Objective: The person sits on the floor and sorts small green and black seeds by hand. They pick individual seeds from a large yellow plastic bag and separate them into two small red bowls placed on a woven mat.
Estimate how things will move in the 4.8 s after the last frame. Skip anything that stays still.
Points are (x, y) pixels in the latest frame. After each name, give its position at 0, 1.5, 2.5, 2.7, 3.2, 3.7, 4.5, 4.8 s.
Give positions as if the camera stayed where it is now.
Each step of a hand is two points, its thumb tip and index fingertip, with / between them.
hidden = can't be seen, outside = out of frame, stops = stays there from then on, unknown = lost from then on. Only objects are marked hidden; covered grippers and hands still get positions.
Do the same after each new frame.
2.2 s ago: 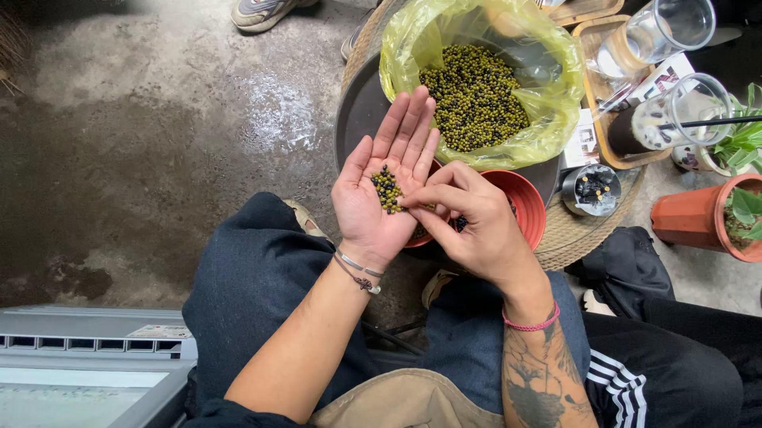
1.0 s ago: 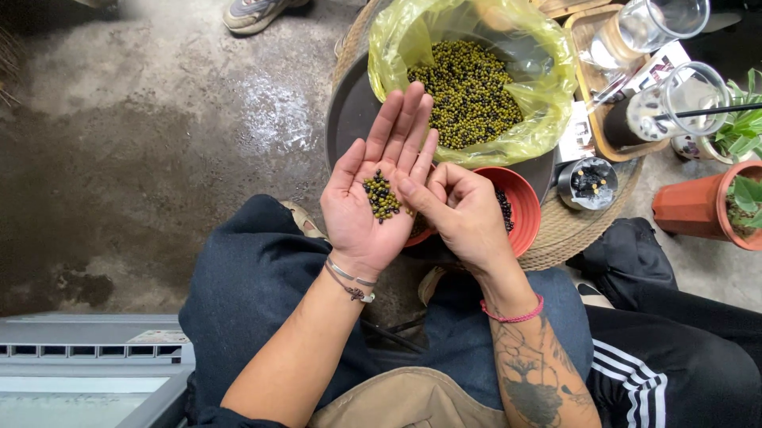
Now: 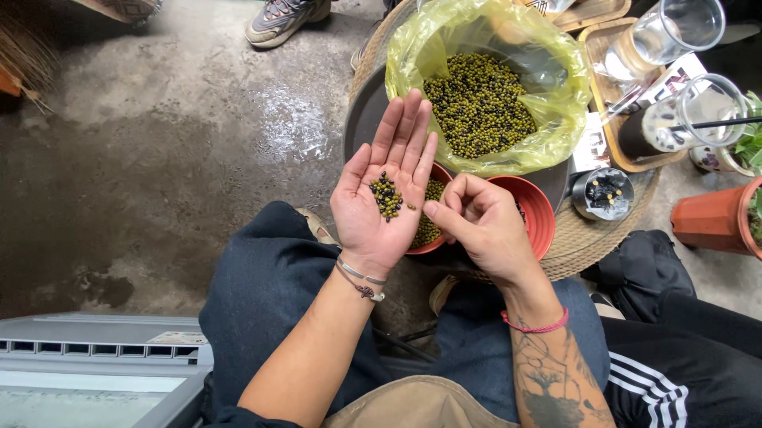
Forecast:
handful of green and black seeds: (386, 196) (401, 201) (410, 207) (410, 205) (408, 203) (407, 201) (399, 195) (401, 197)
left hand: (370, 147)/(400, 102) (390, 154)/(421, 115) (395, 157)/(432, 110) (393, 154)/(433, 106) (392, 154)/(425, 107) (391, 153)/(417, 106) (382, 149)/(409, 102) (385, 148)/(414, 104)
right hand: (425, 207)/(456, 215) (416, 215)/(417, 211) (434, 216)/(432, 209) (434, 213)/(431, 203) (421, 220)/(426, 210) (435, 220)/(437, 218) (416, 210)/(414, 199) (414, 216)/(418, 200)

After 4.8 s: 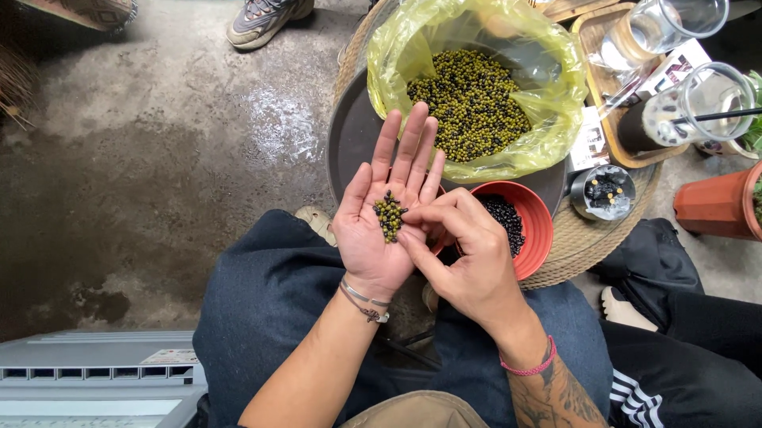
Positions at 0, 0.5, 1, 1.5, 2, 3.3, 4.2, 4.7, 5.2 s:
left hand: (367, 165)/(397, 114) (377, 169)/(410, 119) (378, 171)/(409, 122) (362, 164)/(391, 111) (357, 175)/(404, 116) (371, 174)/(415, 124) (361, 173)/(408, 122) (344, 168)/(389, 113) (350, 167)/(400, 116)
right hand: (402, 236)/(405, 219) (411, 236)/(413, 225) (415, 233)/(415, 231) (523, 225)/(525, 231) (447, 221)/(448, 217) (421, 240)/(411, 224) (419, 247)/(411, 234) (421, 241)/(420, 235) (417, 236)/(403, 226)

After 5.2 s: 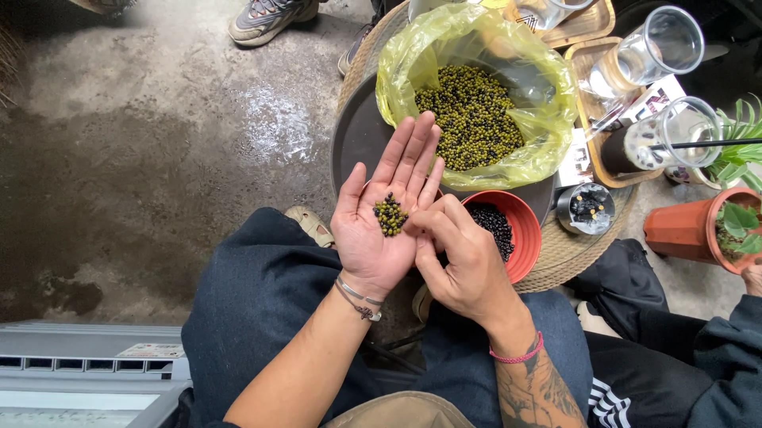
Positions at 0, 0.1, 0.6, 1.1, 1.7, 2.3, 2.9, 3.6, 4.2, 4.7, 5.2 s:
handful of green and black seeds: (389, 215) (390, 216) (395, 216) (390, 215) (383, 212) (395, 217) (395, 216) (392, 218) (395, 220) (406, 228) (392, 221)
left hand: (361, 164)/(411, 120) (361, 165)/(412, 122) (361, 165)/(416, 125) (367, 164)/(408, 121) (351, 159)/(396, 115) (365, 165)/(413, 124) (361, 165)/(415, 128) (360, 168)/(407, 132) (378, 171)/(417, 126) (384, 176)/(425, 127) (369, 172)/(405, 120)
right hand: (420, 234)/(408, 225) (421, 237)/(408, 229) (426, 244)/(419, 240) (425, 236)/(423, 235) (422, 233)/(419, 225) (407, 236)/(408, 206) (412, 231)/(417, 224) (413, 226)/(416, 225) (473, 219)/(467, 202) (435, 222)/(455, 205) (416, 228)/(442, 203)

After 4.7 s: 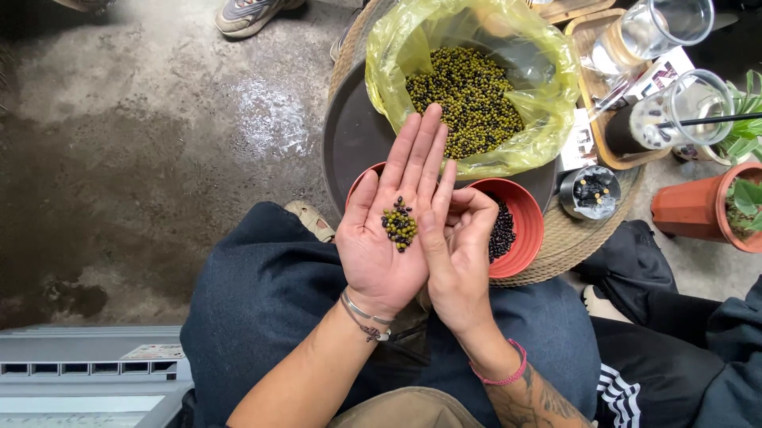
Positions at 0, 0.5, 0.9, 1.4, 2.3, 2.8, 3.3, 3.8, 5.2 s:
handful of green and black seeds: (399, 225) (384, 218) (379, 213) (380, 215) (372, 210) (368, 208) (370, 207) (379, 213) (394, 216)
left hand: (373, 171)/(415, 116) (357, 168)/(393, 110) (352, 164)/(385, 105) (358, 166)/(390, 108) (346, 161)/(375, 103) (339, 159)/(368, 99) (345, 161)/(372, 102) (356, 164)/(388, 107) (374, 169)/(411, 119)
right hand: (429, 217)/(451, 197) (411, 223)/(437, 196) (414, 219)/(435, 188) (402, 217)/(433, 185) (413, 215)/(438, 180) (400, 225)/(403, 212) (465, 214)/(468, 214) (401, 227)/(402, 214) (410, 224)/(411, 220)

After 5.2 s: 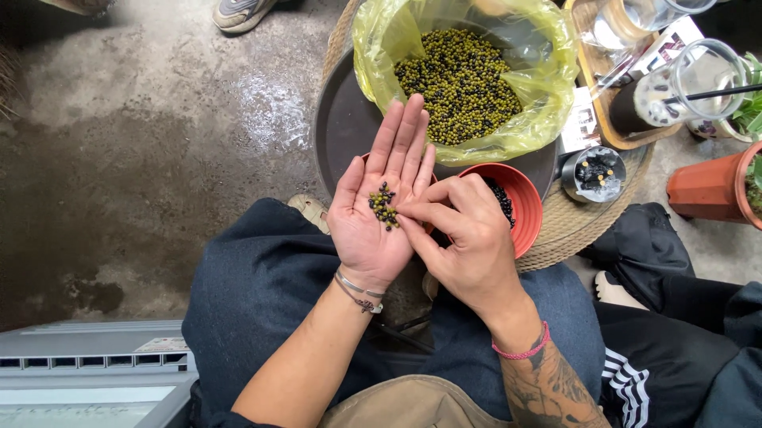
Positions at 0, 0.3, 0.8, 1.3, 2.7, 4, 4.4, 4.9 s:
handful of green and black seeds: (383, 206) (387, 207) (368, 204) (382, 210) stops
left hand: (360, 158)/(398, 106) (369, 159)/(402, 111) (343, 155)/(376, 98) (357, 162)/(403, 109) (360, 161)/(402, 113) (365, 162)/(410, 116) stops
right hand: (400, 213)/(400, 209) (408, 215)/(409, 211) (482, 197)/(474, 187) (406, 227)/(393, 214) (483, 194)/(475, 190) (405, 227)/(390, 222) (403, 225)/(394, 222) (425, 214)/(424, 214)

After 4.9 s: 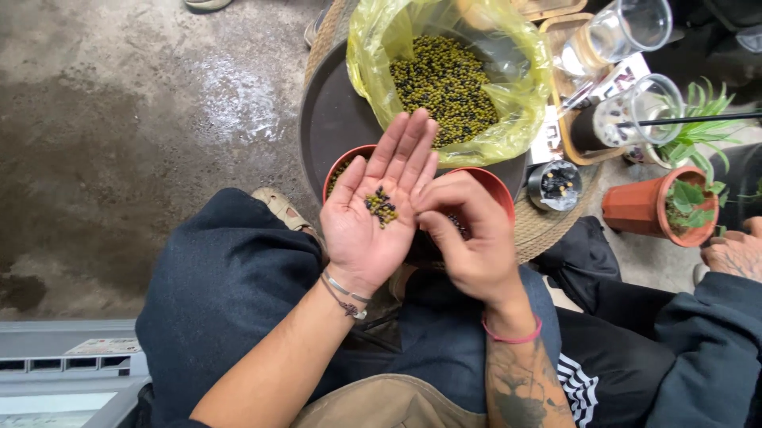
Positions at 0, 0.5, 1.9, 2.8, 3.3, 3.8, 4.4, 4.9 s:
handful of green and black seeds: (380, 206) (363, 195) (362, 204) (366, 203) (363, 201) (363, 199) (367, 201) (358, 197)
left hand: (363, 157)/(404, 116) (339, 142)/(380, 97) (336, 151)/(375, 104) (333, 152)/(380, 95) (329, 152)/(377, 94) (329, 150)/(374, 93) (335, 153)/(381, 98) (323, 149)/(368, 93)
right hand: (423, 210)/(421, 210) (526, 210)/(528, 200) (611, 242)/(620, 220) (378, 214)/(425, 149) (384, 206)/(422, 146) stops

